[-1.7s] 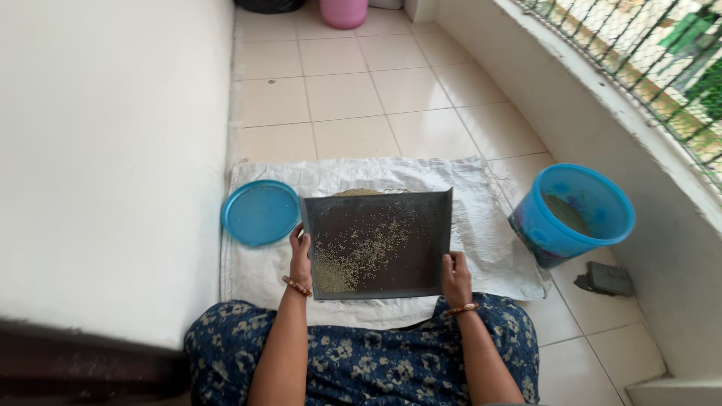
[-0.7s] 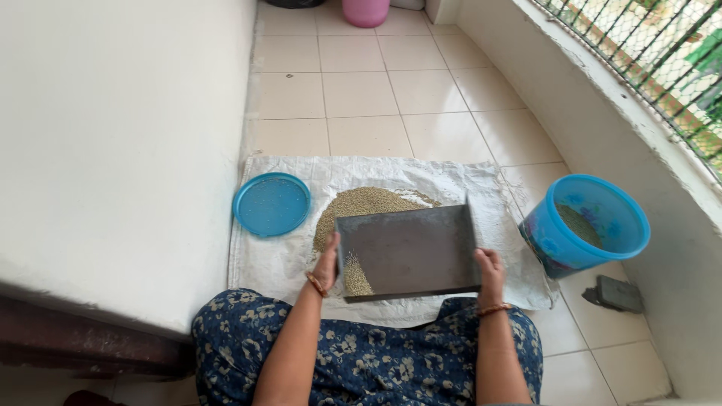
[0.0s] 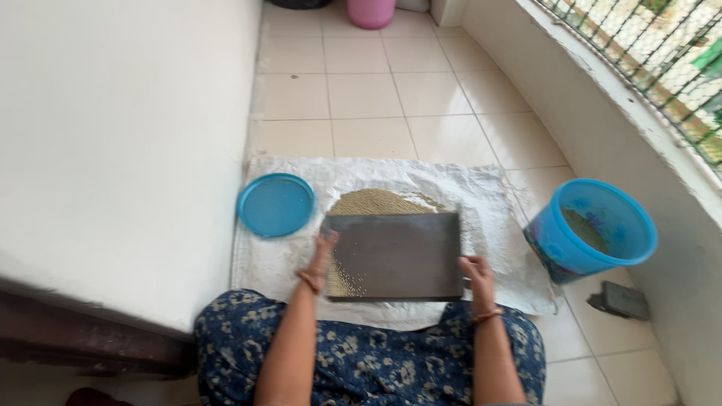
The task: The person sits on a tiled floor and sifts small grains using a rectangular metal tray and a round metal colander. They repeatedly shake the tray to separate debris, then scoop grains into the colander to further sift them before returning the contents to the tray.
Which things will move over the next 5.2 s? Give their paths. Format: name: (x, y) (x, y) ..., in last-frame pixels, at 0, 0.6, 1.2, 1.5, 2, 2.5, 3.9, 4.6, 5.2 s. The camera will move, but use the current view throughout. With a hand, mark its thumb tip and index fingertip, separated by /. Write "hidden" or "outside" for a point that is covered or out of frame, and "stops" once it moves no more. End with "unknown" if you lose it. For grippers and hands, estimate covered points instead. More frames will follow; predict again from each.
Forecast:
rectangular metal tray: (393, 256) (392, 265) (390, 263) (388, 268) (389, 267) (390, 282) (383, 233) (388, 243) (393, 248)
left hand: (329, 233)/(320, 229) (342, 235)/(321, 232) (331, 234)/(321, 230) (329, 235)/(321, 232) (330, 240)/(323, 234) (334, 243)/(324, 236) (320, 219)/(323, 224) (329, 226)/(332, 227) (343, 224)/(339, 228)
right hand: (462, 261)/(462, 259) (447, 259)/(452, 264) (465, 268)/(461, 271) (466, 270)/(463, 274) (465, 275)/(464, 281) (461, 277)/(462, 282) (447, 247)/(451, 230) (444, 251)/(450, 235) (450, 254)/(453, 246)

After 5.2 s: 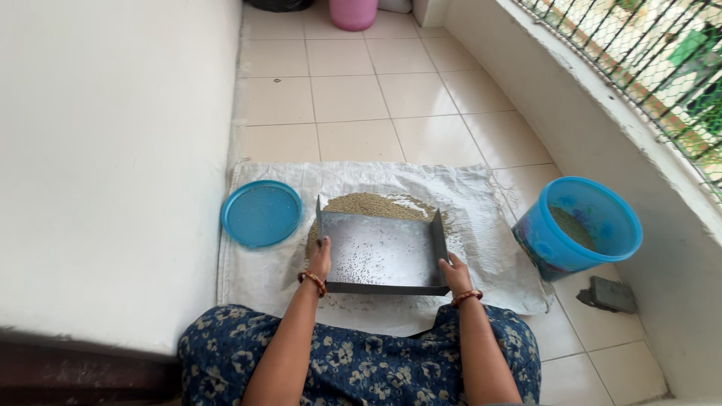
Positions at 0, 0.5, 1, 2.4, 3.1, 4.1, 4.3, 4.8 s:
rectangular metal tray: (380, 253) (377, 248) (373, 247) (379, 253) (371, 229) (318, 184) (310, 192) (300, 193)
left hand: (327, 231)/(323, 234) (320, 229)/(318, 234) (318, 227)/(312, 228) (320, 257)/(310, 244) (298, 234)/(301, 233) (195, 205)/(215, 201) (217, 213)/(246, 201) (222, 206)/(247, 198)
right hand: (438, 257)/(440, 248) (448, 250)/(447, 246) (445, 256)/(447, 252) (446, 265)/(452, 254) (422, 237)/(427, 199) (372, 187)/(364, 182) (369, 199)/(358, 193) (362, 209)/(349, 210)

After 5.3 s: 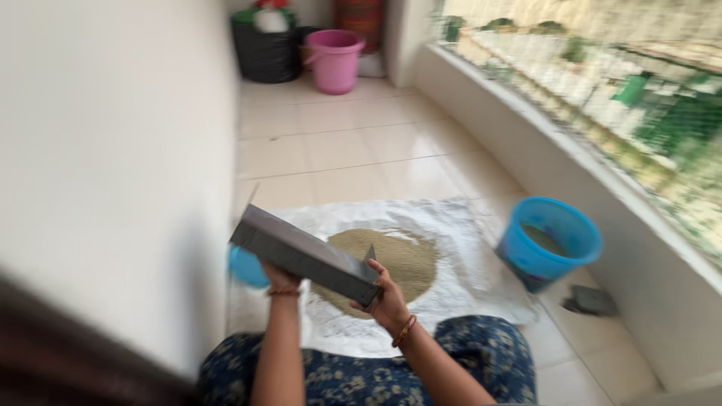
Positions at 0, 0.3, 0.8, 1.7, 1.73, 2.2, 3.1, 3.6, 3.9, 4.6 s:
rectangular metal tray: (307, 255) (414, 221) (590, 239) (568, 237) stops
round steel colander: hidden outside outside outside outside outside outside outside outside (459, 295)
white woven sack: (378, 276) (378, 276) (378, 276) (359, 277) (359, 274) (354, 270) (355, 277) stops
left hand: (255, 244)/(272, 228) (277, 264)/(288, 258) (340, 379)/(343, 361) (302, 337)/(308, 335) (296, 330)/(301, 328) (314, 348)/(322, 339) (336, 386)/(351, 364) (361, 380)/(369, 364) unknown
right hand: (376, 279)/(369, 261) (476, 277)/(486, 251) (598, 263)/(626, 255) (464, 256)/(475, 245) (461, 255)/(474, 243) (449, 233)/(471, 239) (477, 236)/(478, 231) (599, 338)/(615, 320) outside (488, 348)/(471, 338)

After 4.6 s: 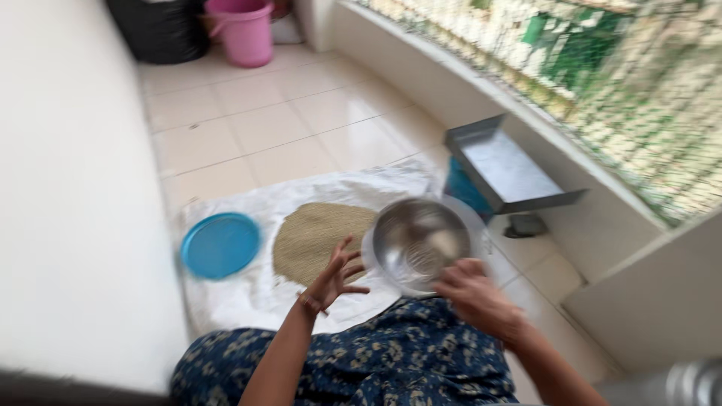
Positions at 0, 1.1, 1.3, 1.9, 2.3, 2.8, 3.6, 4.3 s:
round steel colander: (421, 246) (357, 228) (358, 231) (338, 224) (325, 220) (325, 235) (306, 225) (244, 205)
white woven sack: (322, 248) (322, 248) (322, 248) (322, 248) (322, 248) (322, 248) (318, 264) (312, 251)
left hand: (345, 261)/(350, 245) (320, 235)/(320, 230) (343, 226)/(341, 220) (288, 255)/(299, 249) (288, 249)/(304, 241) (303, 252)/(295, 244) (290, 256)/(270, 237) (244, 245)/(204, 233)
right hand: (452, 291)/(437, 284) (378, 256)/(393, 229) (373, 258)/(388, 236) (365, 246)/(365, 242) (357, 240)/(357, 233) (356, 244)/(359, 235) (397, 216)/(426, 204) (371, 215)/(368, 209)

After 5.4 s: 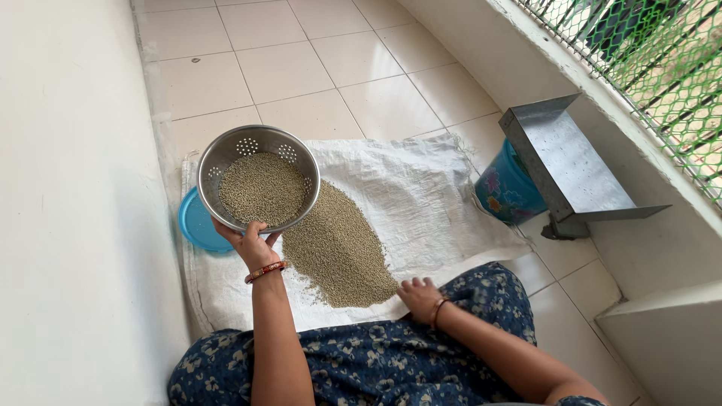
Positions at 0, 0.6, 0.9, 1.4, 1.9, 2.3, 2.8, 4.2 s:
round steel colander: (258, 179) (266, 175) (288, 176) (375, 220) (411, 207) stops
left hand: (262, 227)/(210, 212) (267, 224)/(217, 205) (285, 222)/(240, 199) (365, 244)/(341, 219) (279, 252)/(261, 231) (145, 291)/(105, 267) (43, 340)/outside outside/(487, 398)
right hand: (411, 310)/(400, 292) (382, 246)/(380, 245) (404, 285)/(406, 283) (411, 230)/(406, 219) (445, 232)/(451, 214) (445, 237)/(446, 223) (379, 331)/(367, 327) (398, 325)/(392, 310)

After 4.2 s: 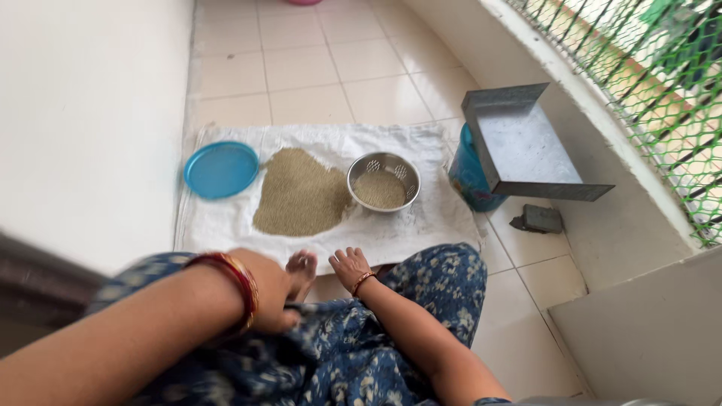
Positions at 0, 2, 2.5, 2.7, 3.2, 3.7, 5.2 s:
round blue plastic lid: (221, 169) (326, 96) (345, 93) stops
white woven sack: (324, 196) (324, 196) (324, 196) (324, 196) (330, 205) (329, 199) (286, 175)
left hand: (327, 300)/(320, 274) (304, 127)/(295, 124) (261, 135)/(252, 127) (216, 167)/(190, 162) (206, 175)/(195, 176) (203, 151)/(191, 157) (222, 209)/(211, 193)

